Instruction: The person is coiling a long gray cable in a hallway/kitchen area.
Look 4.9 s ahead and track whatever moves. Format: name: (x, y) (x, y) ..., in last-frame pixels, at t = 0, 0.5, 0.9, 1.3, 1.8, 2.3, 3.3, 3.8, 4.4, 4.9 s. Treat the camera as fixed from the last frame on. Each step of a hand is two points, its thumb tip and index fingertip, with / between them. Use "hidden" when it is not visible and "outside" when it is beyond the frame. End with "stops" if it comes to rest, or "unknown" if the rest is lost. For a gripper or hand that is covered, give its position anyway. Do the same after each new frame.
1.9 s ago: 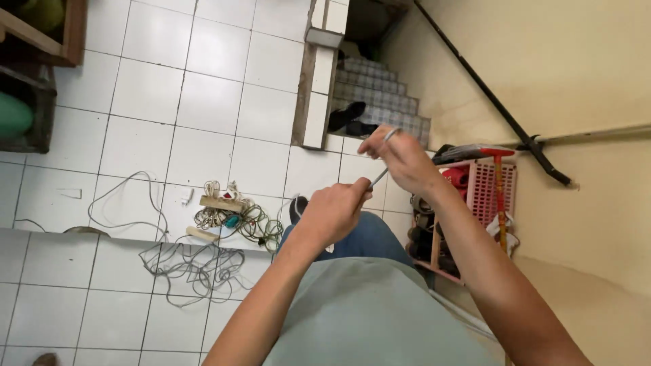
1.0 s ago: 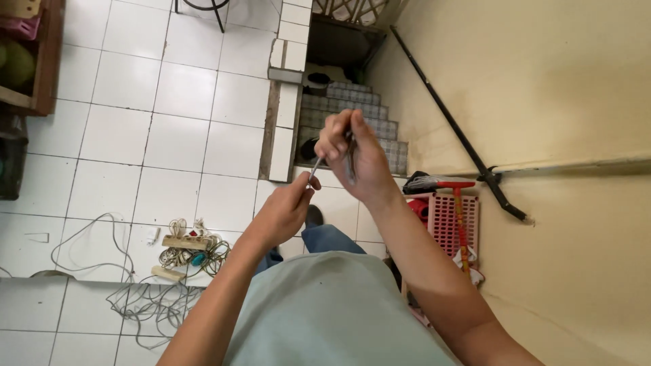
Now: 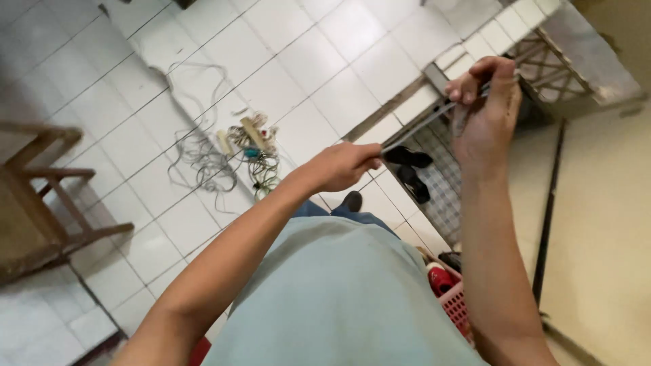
long gray cable: (448, 108) (333, 138) (283, 47) (244, 14) outside outside outside outside outside outside
left hand: (381, 161)/(376, 163) (317, 120)/(327, 112) (278, 43)/(288, 51) (230, 20)/(231, 11) outside outside outside outside outside outside
right hand: (524, 68)/(487, 78) (326, 118)/(344, 152) (297, 33)/(322, 63) outside/(267, 30) outside outside outside outside outside outside

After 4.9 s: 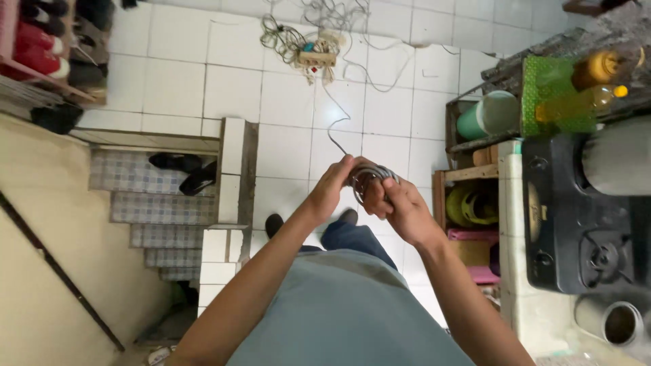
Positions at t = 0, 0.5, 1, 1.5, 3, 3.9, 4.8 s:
long gray cable: (371, 173) (350, 223) (337, 222) (376, 185) (360, 212) (404, 183) (410, 214)
left hand: (350, 155)/(376, 177) (339, 213)/(324, 218) (337, 219)/(324, 221) (344, 209)/(349, 207) (342, 220)/(350, 211) (352, 206)/(354, 215) (415, 226)/(416, 215)
right hand: (383, 182)/(381, 206) (352, 212)/(348, 238) (347, 224)/(364, 248) (426, 166)/(419, 194) (373, 207)/(383, 239) (458, 168)/(455, 189) (435, 211)/(438, 240)

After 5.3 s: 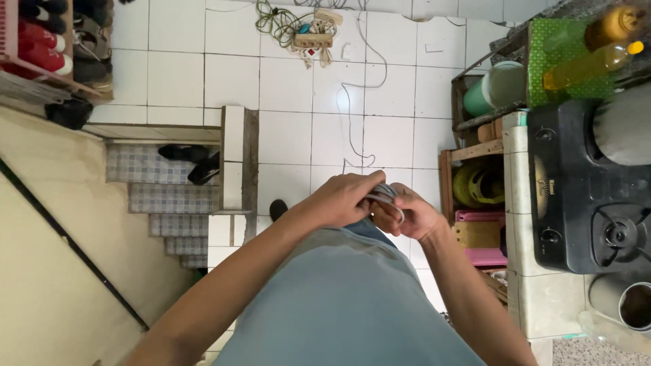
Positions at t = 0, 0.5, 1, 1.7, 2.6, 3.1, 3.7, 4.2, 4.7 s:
long gray cable: (384, 193) (368, 176) (368, 146) (358, 134) (399, 60) outside outside outside outside
left hand: (368, 204)/(380, 181) (357, 191)/(370, 175) (364, 156)/(373, 155) (346, 132)/(353, 152) (388, 88)/(384, 90) (362, 3)/outside outside outside (389, 4)/(409, 12)
right hand: (406, 195)/(408, 212) (374, 188)/(382, 200) (400, 132)/(410, 164) (374, 122)/(394, 152) (388, 73)/(385, 91) outside/(400, 28) outside outside outside

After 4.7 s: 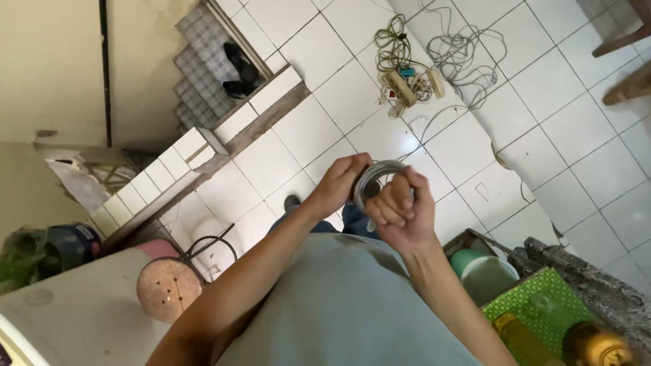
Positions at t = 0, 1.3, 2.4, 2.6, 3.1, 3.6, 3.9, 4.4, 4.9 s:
long gray cable: (376, 172) (180, 228) (181, 136) (161, 149) (89, 150) outside (29, 157) (123, 145) (146, 186)
left hand: (362, 157)/(370, 178) (176, 256)/(184, 260) (144, 169)/(155, 170) (121, 164)/(129, 165) (75, 138)/(69, 124) outside outside (107, 160)/(117, 161) (112, 201)/(117, 204)
right hand: (414, 164)/(413, 204) (193, 233)/(183, 270) (213, 144)/(189, 148) (143, 141)/(154, 137) (91, 162)/(109, 192) outside/(32, 147) (25, 159)/(55, 173) (133, 156)/(107, 161) (132, 184)/(135, 208)

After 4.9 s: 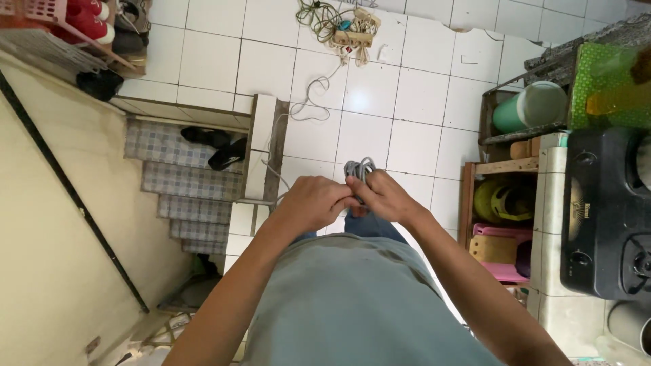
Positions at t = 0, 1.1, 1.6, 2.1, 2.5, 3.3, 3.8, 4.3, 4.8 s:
long gray cable: (359, 170) (381, 123) (377, 139) (378, 161) (385, 155) (405, 148) (446, 152) (497, 83) (479, 37)
left hand: (352, 200)/(349, 206) (358, 149)/(366, 149) (378, 183)/(377, 190) (381, 183)/(382, 155) (378, 164)/(385, 164) (414, 152)/(405, 159) (445, 164)/(428, 159) (461, 95)/(451, 126) (459, 75)/(448, 82)
right hand: (348, 178)/(356, 205) (423, 102)/(428, 130) (367, 150)/(371, 167) (388, 167)/(383, 180) (401, 164)/(394, 175) (423, 144)/(417, 167) (467, 169)/(449, 184) (545, 70)/(545, 90) (452, 56)/(447, 65)

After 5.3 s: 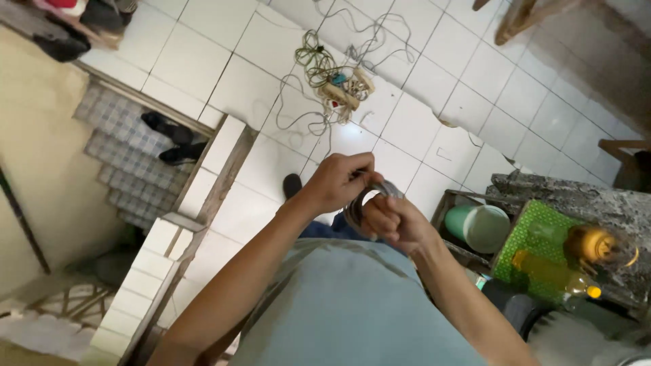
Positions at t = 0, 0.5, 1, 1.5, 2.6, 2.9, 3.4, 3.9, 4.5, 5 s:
long gray cable: (374, 191) (440, 121) (408, 247) (407, 361) (332, 341) (311, 344) (286, 351) outside outside outside
left hand: (378, 182)/(359, 180) (390, 181)/(388, 185) (414, 267)/(406, 263) outside outside outside outside outside outside outside
right hand: (394, 195)/(396, 218) (451, 118)/(427, 112) (395, 252)/(413, 256) (423, 343)/(437, 336) outside outside outside outside outside outside

